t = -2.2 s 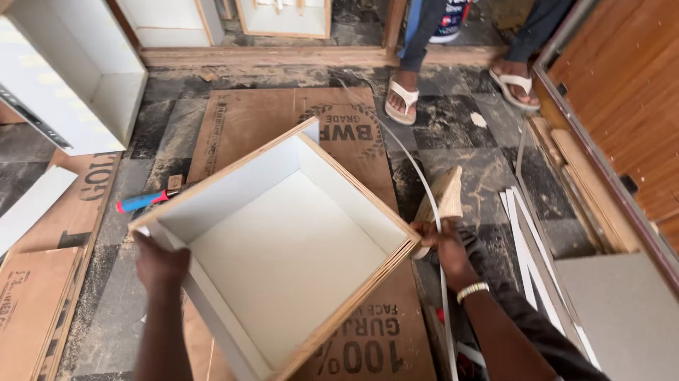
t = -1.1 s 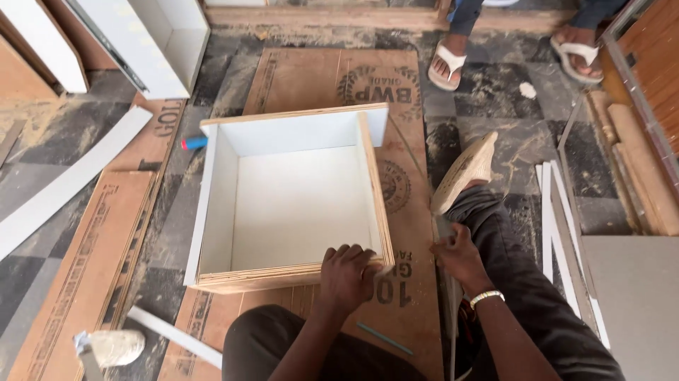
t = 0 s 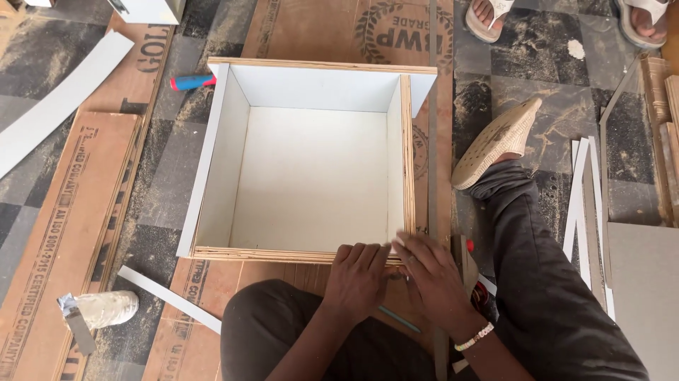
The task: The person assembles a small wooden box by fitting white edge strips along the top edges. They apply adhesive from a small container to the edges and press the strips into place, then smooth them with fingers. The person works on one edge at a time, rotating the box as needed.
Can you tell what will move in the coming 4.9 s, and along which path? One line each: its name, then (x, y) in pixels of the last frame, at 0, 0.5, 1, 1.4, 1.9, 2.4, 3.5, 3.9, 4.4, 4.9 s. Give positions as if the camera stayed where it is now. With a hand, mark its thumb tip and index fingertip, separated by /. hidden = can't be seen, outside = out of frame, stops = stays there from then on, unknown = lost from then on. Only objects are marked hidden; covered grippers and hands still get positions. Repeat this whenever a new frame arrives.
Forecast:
white-lined plywood box: (310, 167) (326, 159) (340, 141) (339, 141) (344, 144) (349, 139) (347, 144) (344, 146) (331, 181) (329, 221)
left hand: (392, 269)/(387, 249) (387, 278)/(383, 260) (392, 267)/(387, 243) (392, 259)/(386, 245) (392, 259)/(388, 242) (398, 257)/(387, 243) (393, 259)/(385, 247) (394, 262)/(387, 247) (319, 274)/(266, 264) (342, 300)/(277, 306)
right hand: (404, 271)/(394, 242) (403, 290)/(398, 266) (398, 280)/(397, 248) (399, 274)/(398, 245) (396, 271)/(398, 242) (402, 267)/(406, 231) (402, 266)/(411, 258) (399, 269)/(408, 257) (457, 262)/(463, 248) (395, 282)/(411, 245)

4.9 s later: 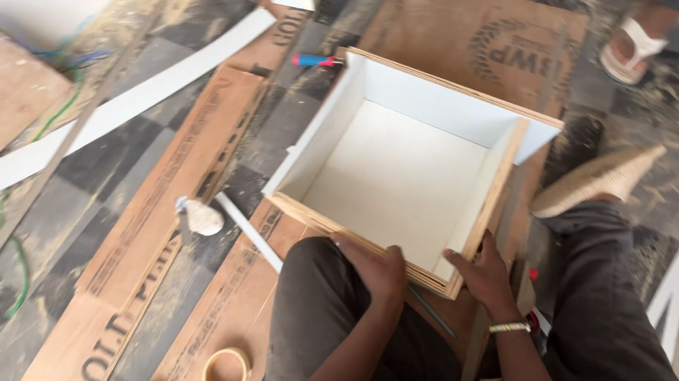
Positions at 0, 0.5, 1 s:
white-lined plywood box: (401, 175) (393, 155) (367, 127)
left hand: (392, 250)/(335, 237) (358, 211)/(305, 193) (309, 166)/(282, 130)
right hand: (446, 250)/(471, 227) (410, 236)/(438, 216) (503, 175)/(544, 141)

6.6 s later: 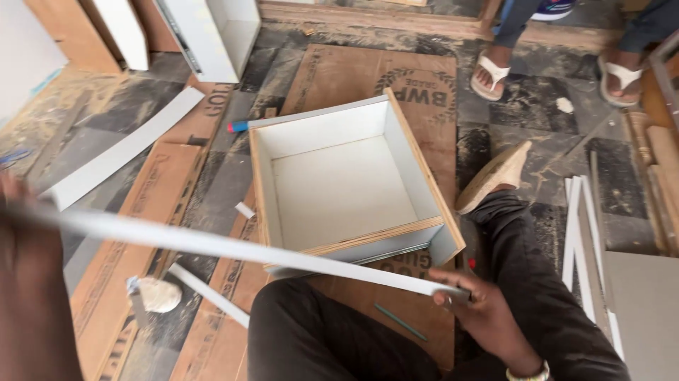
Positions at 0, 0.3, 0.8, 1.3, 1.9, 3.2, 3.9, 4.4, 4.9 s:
white edge strip: (276, 257) (324, 265) (324, 258) (334, 244) (337, 243) (368, 238) (357, 234) (354, 243) (351, 258)
left hand: outside/(0, 216) (83, 317)/(85, 320) (80, 315)/(72, 313) (123, 283)/(113, 277) (169, 283)/(164, 280) (356, 248)/(362, 226) (360, 240)/(367, 225) (382, 264)/(375, 225) (336, 287)/(311, 254)
right hand: (434, 296)/(433, 275) (434, 248)/(429, 232) (429, 235)/(427, 217) (432, 237)/(438, 219) (437, 237)/(443, 217) (442, 242)/(450, 225) (441, 243)/(438, 218) (403, 252)/(393, 225) (360, 280)/(337, 250)

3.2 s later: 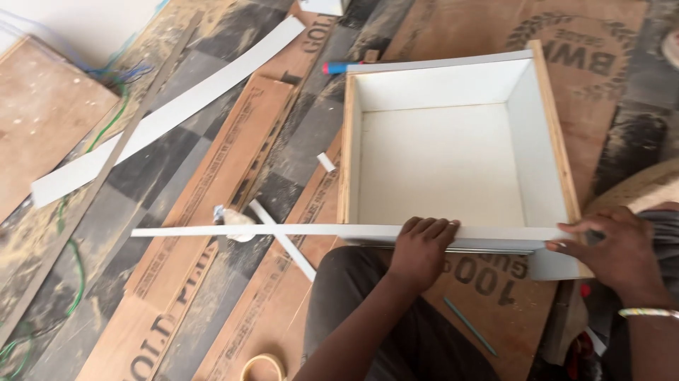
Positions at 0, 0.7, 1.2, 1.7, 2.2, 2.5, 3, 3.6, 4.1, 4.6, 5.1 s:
white edge strip: (456, 232) (427, 231) (440, 233) (452, 242) (458, 243) (466, 258) (467, 240) (449, 237) (430, 233) (434, 236) (442, 229)
edge strip offcut with grey back: hidden hidden hidden hidden hidden (185, 248) (229, 282) (188, 271) (206, 262) stops
left hand: (443, 244)/(456, 221) (450, 237)/(462, 221) (469, 268)/(472, 222) (411, 282)/(389, 239) (293, 257)/(298, 207) (294, 252)/(306, 230) (329, 247)/(329, 238) (331, 238)/(332, 232) (339, 235)/(334, 229) (340, 239)/(330, 225) (401, 242)/(394, 227)
right hand: (551, 257)/(569, 239) (558, 266)/(564, 235) (499, 260)/(494, 227) (438, 279)/(419, 240) (397, 275)/(387, 234) (394, 273)/(384, 234) (397, 271)/(383, 230) (401, 266)/(398, 230) (562, 255)/(545, 229) (558, 258)/(565, 243) (543, 253)/(555, 232)

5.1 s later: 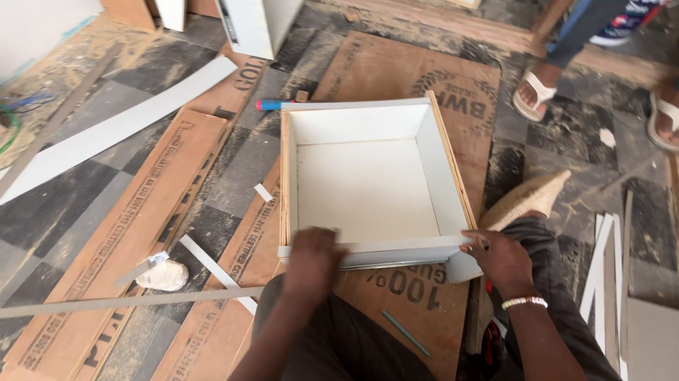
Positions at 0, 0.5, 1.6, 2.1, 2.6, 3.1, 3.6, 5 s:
white edge strip: (377, 246) (379, 243) (382, 204) (341, 235) (373, 228) stops
small adhesive container: (163, 275) (163, 275) (163, 275) (163, 275) (144, 271) (208, 272) (428, 314) (414, 284)
flat glue spreader: (141, 269) (141, 269) (141, 269) (141, 269) (137, 259) (208, 261) (436, 296) (433, 283)
left hand: (343, 252)/(337, 240) (354, 252)/(352, 245) (360, 212)/(363, 201) (278, 251)/(268, 237) (174, 260)/(108, 275) (235, 273)/(190, 263) (454, 347)/(436, 288) (424, 302)/(414, 266)
right hand: (457, 250)/(464, 233) (461, 245)/(465, 231) (484, 283)/(493, 252) unknown

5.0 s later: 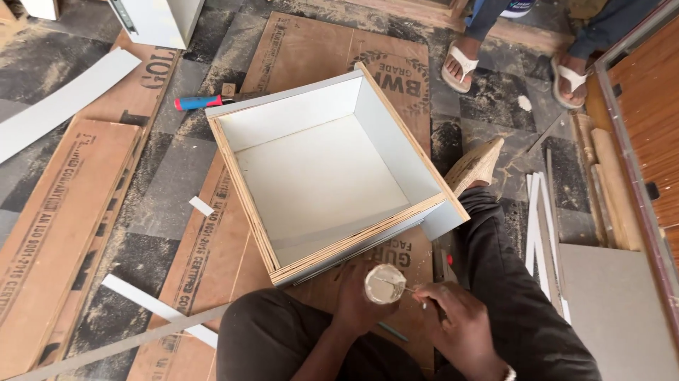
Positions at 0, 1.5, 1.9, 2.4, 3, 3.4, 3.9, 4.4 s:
flat glue spreader: (408, 289) (413, 295) (444, 236) (442, 211) (430, 211) (439, 202) (436, 203) (443, 202)
right hand: (429, 298)/(425, 290) (427, 318)/(424, 294) (461, 255)/(456, 239) (439, 228)/(451, 212) (434, 232)/(437, 213) (451, 229)/(445, 208) (444, 231)/(440, 205) (452, 227)/(451, 200)

